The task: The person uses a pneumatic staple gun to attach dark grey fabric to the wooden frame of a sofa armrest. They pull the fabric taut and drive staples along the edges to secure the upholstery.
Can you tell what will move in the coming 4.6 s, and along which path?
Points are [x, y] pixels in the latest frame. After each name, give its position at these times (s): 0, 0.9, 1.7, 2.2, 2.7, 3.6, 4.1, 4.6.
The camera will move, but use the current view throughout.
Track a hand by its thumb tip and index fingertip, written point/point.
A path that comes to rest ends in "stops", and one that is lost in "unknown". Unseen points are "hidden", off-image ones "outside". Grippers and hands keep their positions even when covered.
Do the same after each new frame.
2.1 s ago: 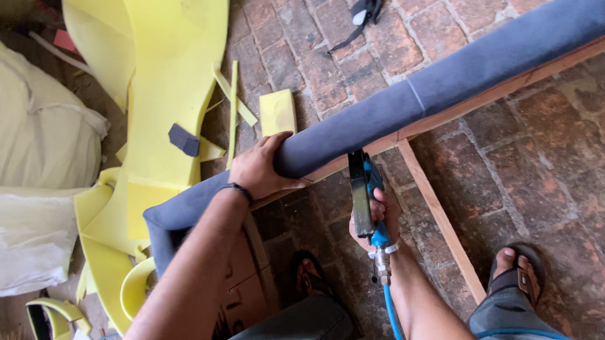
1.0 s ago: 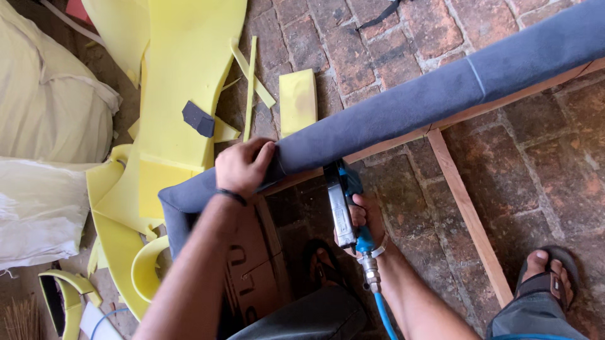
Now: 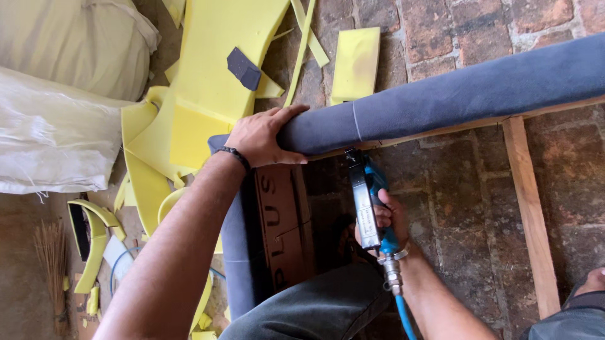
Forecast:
blue pneumatic staple gun: [370, 201] [378, 208] [378, 208] [378, 208] [378, 208] [339, 220] [299, 211] [298, 204]
left hand: [302, 163]/[304, 108] [271, 116]/[269, 127] [277, 168]/[278, 114] [279, 162]/[279, 113] [269, 145]/[271, 115] [267, 147]/[271, 114] [271, 147]/[274, 113] [265, 154]/[274, 118]
right hand: [386, 192]/[391, 215] [346, 142]/[326, 134] [315, 121]/[300, 113] [332, 132]/[309, 115] [347, 184]/[353, 179] [340, 211]/[345, 209] [322, 194]/[318, 199] [313, 184]/[317, 192]

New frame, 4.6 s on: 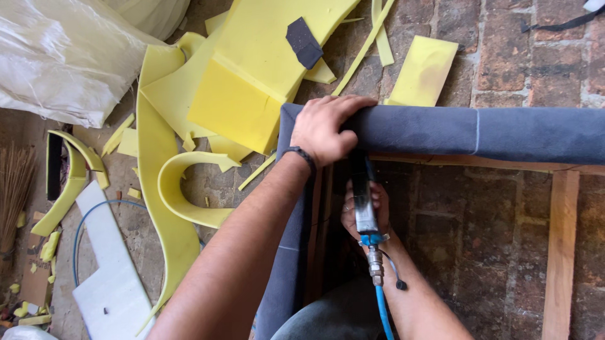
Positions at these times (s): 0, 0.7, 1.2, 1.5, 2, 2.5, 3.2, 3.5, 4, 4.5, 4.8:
blue pneumatic staple gun: [365, 200] [413, 211] [408, 205] [408, 201] [370, 194] [427, 202] [507, 214] [512, 206] outside [597, 211] outside
left hand: [348, 137]/[369, 101] [403, 168]/[443, 100] [399, 132]/[438, 100] [404, 114]/[419, 89] [394, 77]/[405, 84] [395, 78]/[401, 87] [388, 78]/[391, 88] [384, 77]/[388, 87] [380, 77]/[381, 86] [375, 77]/[376, 88] [385, 74]/[381, 86]
right hand: [371, 182]/[373, 192] [423, 210]/[420, 212] [412, 193]/[408, 198] [409, 186]/[407, 192] [372, 176]/[379, 192] [431, 187]/[427, 193] [499, 204]/[495, 219] [495, 191]/[490, 206] [585, 215]/[580, 219] [589, 205]/[576, 219] outside/[601, 223]

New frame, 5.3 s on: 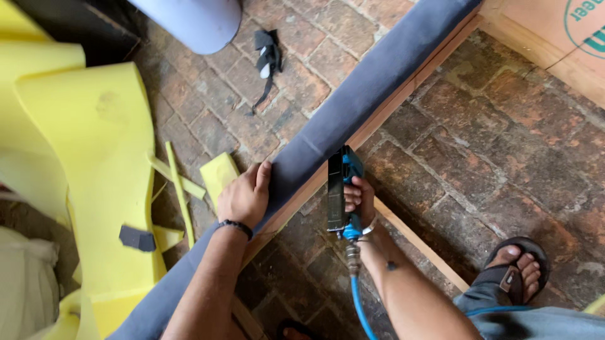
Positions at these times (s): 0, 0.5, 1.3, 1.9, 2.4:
blue pneumatic staple gun: [343, 192] [369, 150] [405, 106] [441, 61] [467, 74]
left hand: [264, 164]/[263, 169] [354, 77]/[343, 79] [351, 78]/[339, 84] [348, 81]/[340, 82] [346, 78]/[335, 82]
right hand: [353, 176]/[359, 192] [386, 135]/[372, 136] [421, 96]/[411, 97] [462, 48]/[445, 44] [480, 65]/[460, 56]

